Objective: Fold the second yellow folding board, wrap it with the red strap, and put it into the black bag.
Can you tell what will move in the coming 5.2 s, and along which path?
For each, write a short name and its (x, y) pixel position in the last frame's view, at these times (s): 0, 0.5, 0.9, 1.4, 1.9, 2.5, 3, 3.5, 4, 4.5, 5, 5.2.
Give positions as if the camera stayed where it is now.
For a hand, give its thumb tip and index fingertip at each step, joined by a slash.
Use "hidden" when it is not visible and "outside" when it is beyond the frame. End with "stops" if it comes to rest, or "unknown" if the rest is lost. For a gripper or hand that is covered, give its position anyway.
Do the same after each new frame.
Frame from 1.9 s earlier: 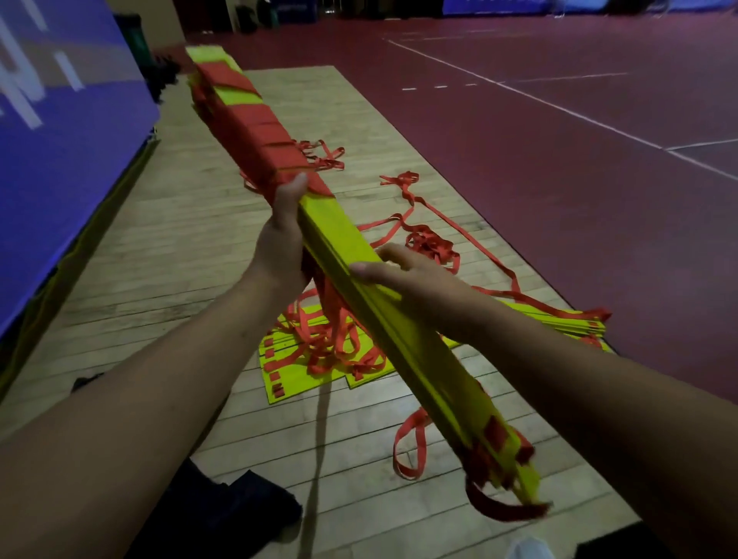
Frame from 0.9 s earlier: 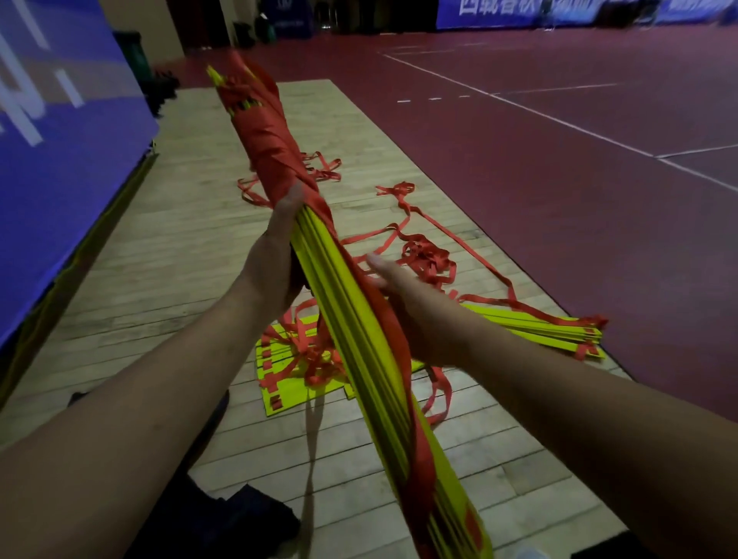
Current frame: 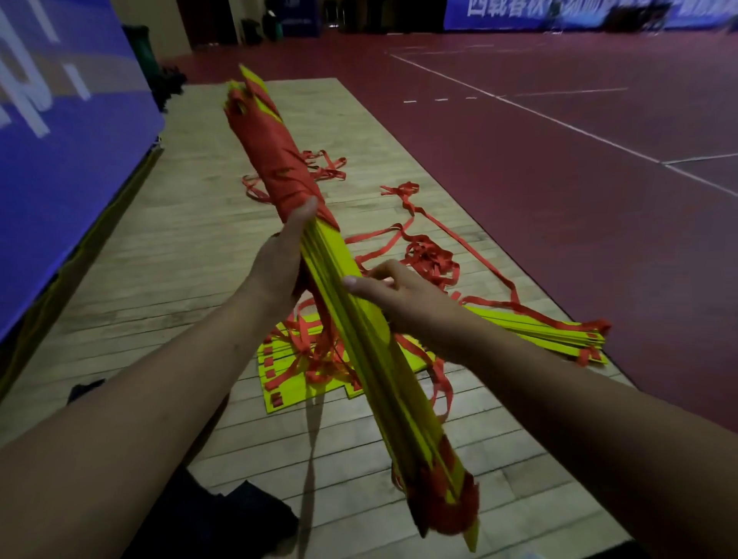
folded yellow slat bundle with red strap: (331, 265) (362, 280) (335, 267) (362, 277) (323, 264) (340, 271) (339, 254) (368, 260) (335, 249) (362, 266) (327, 212) (340, 239)
left hand: (325, 197)/(336, 230) (351, 234)/(348, 283) (320, 198)/(344, 230) (365, 236)/(362, 276) (298, 195)/(332, 226) (331, 220)/(336, 263) (328, 203)/(348, 224) (369, 222)/(366, 268) (320, 194)/(340, 214) (378, 238)/(368, 270) (350, 210)/(350, 226) (351, 207)/(355, 230)
right hand: (341, 282)/(355, 287) (359, 318)/(385, 311) (347, 272)/(347, 296) (372, 313)/(387, 295) (330, 315)/(333, 342) (371, 318)/(373, 274) (334, 293)/(325, 327) (371, 305)/(393, 281) (331, 297)/(323, 325) (365, 309)/(390, 287) (351, 264)/(347, 307) (343, 269)/(348, 305)

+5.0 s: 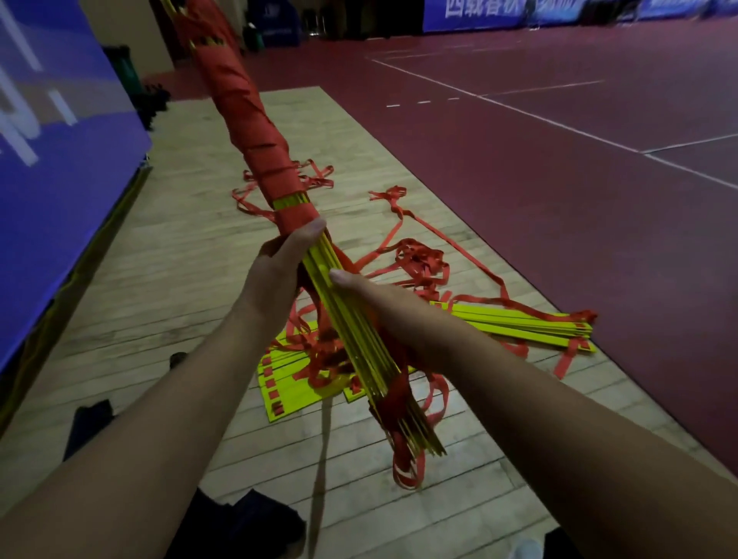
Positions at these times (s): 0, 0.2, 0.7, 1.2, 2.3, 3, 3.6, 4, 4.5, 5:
folded yellow slat bundle with red strap: (306, 231) (320, 254) (317, 235) (342, 244) (331, 252) (361, 237) (329, 232) (356, 246) (311, 228) (352, 228)
left hand: (326, 227)/(328, 240) (328, 224)/(335, 243) (333, 225)/(339, 248) (342, 226)/(346, 266) (360, 242)/(359, 276) (359, 237)/(353, 285) (334, 230)/(349, 250) (351, 238)/(359, 273) (337, 241)/(347, 253) (366, 230)/(357, 270)
right hand: (330, 277)/(331, 315) (324, 281)/(331, 313) (339, 256)/(357, 294) (359, 304)/(375, 298) (367, 321)/(384, 296) (361, 287)/(387, 298) (337, 292)/(348, 301) (355, 301)/(391, 315) (348, 307)/(367, 291) (360, 279)/(393, 289)

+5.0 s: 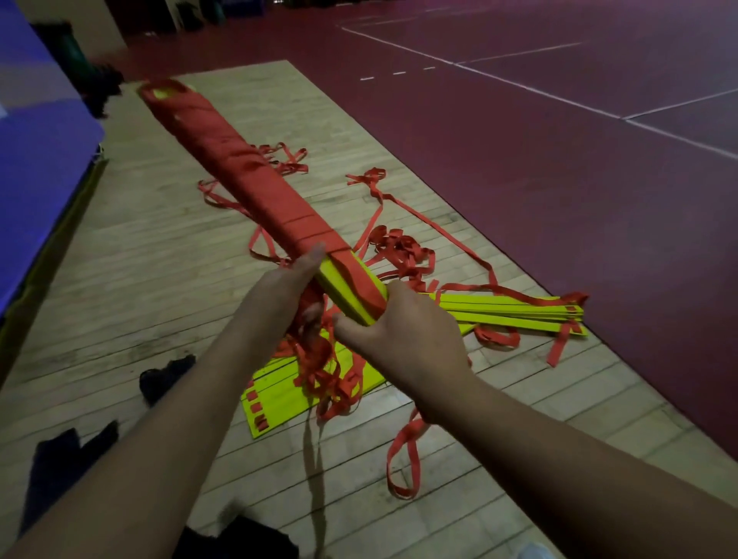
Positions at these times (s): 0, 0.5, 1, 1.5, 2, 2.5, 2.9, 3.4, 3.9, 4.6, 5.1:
folded yellow slat bundle with red strap: (317, 244) (284, 232) (276, 264) (265, 248) (241, 230) (255, 249) (294, 233) (240, 210) (273, 228) (260, 212) (218, 194)
left hand: (333, 247)/(328, 292) (312, 256)/(319, 288) (342, 290)/(336, 296) (292, 290)/(325, 286) (317, 271)/(323, 278) (268, 253)/(301, 268) (331, 261)/(333, 305) (314, 282)/(326, 279) (334, 250)/(326, 301) (315, 261)/(330, 279) (334, 281)/(331, 286)
right hand: (330, 310)/(372, 312) (310, 360)/(312, 361) (324, 340)/(359, 319) (303, 363)/(325, 368) (310, 339)/(342, 324) (291, 363)/(306, 367) (336, 335)/(370, 307) (326, 358)/(332, 350) (345, 324)/(378, 294) (311, 352)/(318, 351) (304, 333)/(339, 305)

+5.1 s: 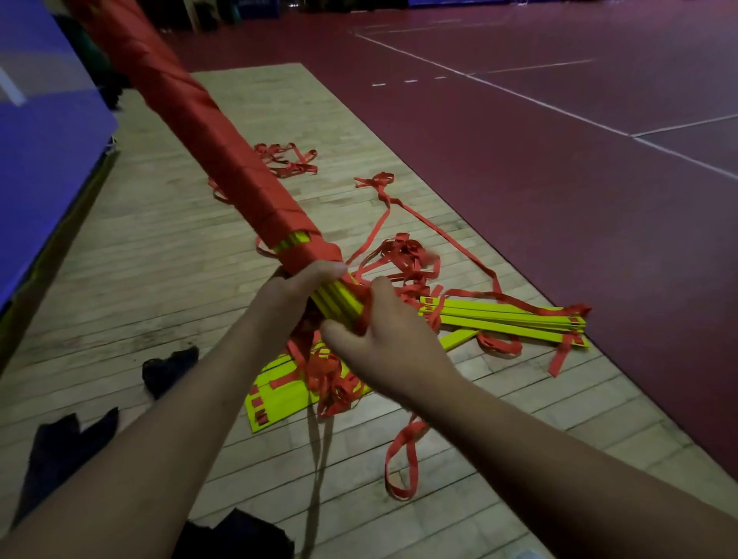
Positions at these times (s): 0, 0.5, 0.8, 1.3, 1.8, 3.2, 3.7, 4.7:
folded yellow slat bundle with red strap: (248, 184) (267, 191) (304, 201) (246, 171) (282, 206) (236, 192) (271, 224) (321, 270)
left hand: (354, 274)/(349, 279) (332, 277)/(353, 269) (377, 264)/(360, 304) (323, 262)/(331, 260) (350, 257)/(337, 295) (320, 286)/(332, 281) (335, 264)/(331, 316) (343, 289)/(337, 334)
right hand: (321, 323)/(355, 299) (320, 339)/(329, 347) (341, 330)/(379, 337) (316, 351)/(313, 361) (338, 325)/(368, 323) (316, 346)/(309, 359) (334, 341)/(361, 334) (327, 351)/(343, 355)

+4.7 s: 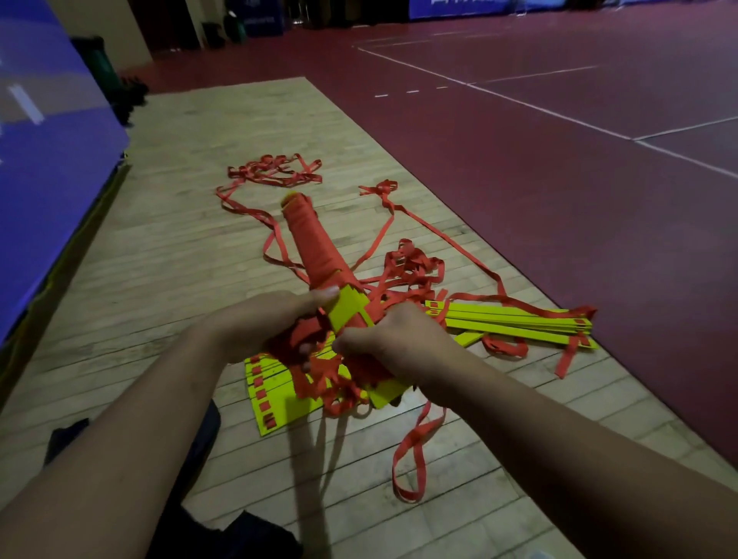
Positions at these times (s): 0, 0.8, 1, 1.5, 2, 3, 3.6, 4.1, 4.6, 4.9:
folded yellow slat bundle with red strap: (326, 267) (417, 268) (412, 273) (442, 281) (454, 284) (426, 290) (427, 261) (428, 281) (439, 305) (436, 285)
left hand: (347, 286)/(342, 330) (424, 382)/(430, 379) (450, 389)/(441, 388) (444, 363)/(418, 379) (457, 392)/(389, 413) (437, 398)/(428, 413) (465, 421)/(443, 418) (457, 429)/(434, 454) (437, 412)/(430, 436) (444, 435)/(415, 414)
right hand: (333, 344)/(348, 349) (409, 232)/(374, 261) (393, 247)/(390, 275) (412, 245)/(408, 271) (424, 267)/(424, 272) (404, 242)/(400, 261) (405, 236)/(399, 257) (405, 234)/(405, 266) (406, 270)/(412, 278) (419, 249)/(417, 262)

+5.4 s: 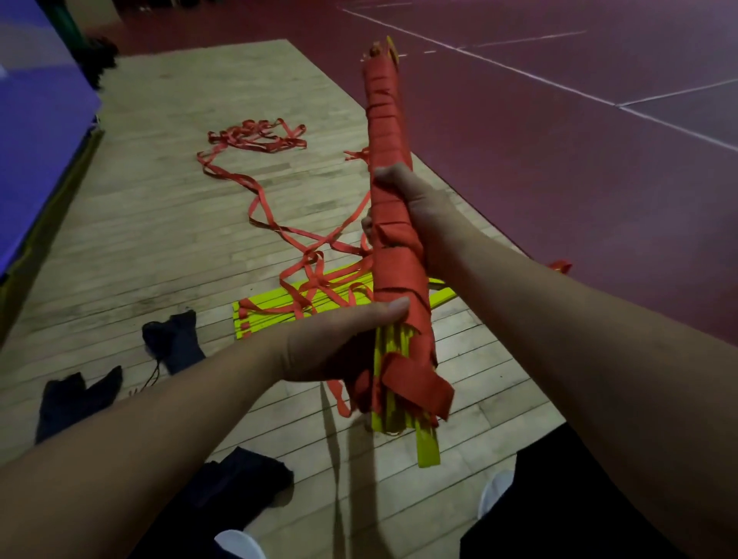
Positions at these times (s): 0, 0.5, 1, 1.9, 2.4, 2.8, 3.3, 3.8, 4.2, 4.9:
folded yellow slat bundle with red strap: (393, 210) (404, 199) (392, 208) (400, 208) (407, 200) (424, 208) (439, 198) (439, 202) (430, 195) (413, 197)
left hand: (423, 319)/(431, 350) (408, 387)/(407, 358) (364, 384)/(379, 378) (408, 358)/(405, 345) (411, 352)/(398, 324) (437, 373)/(410, 373) (444, 351)/(445, 337) (441, 354)/(412, 371) (439, 374)/(446, 357) (439, 320)/(406, 293)
right hand: (367, 178)/(373, 194) (374, 189)/(394, 195) (361, 188)/(373, 189) (378, 168)/(379, 188) (389, 165)/(391, 177) (401, 160)/(401, 187) (435, 149)/(418, 173) (415, 192)/(418, 201) (434, 147)/(414, 173) (380, 185)/(398, 189)

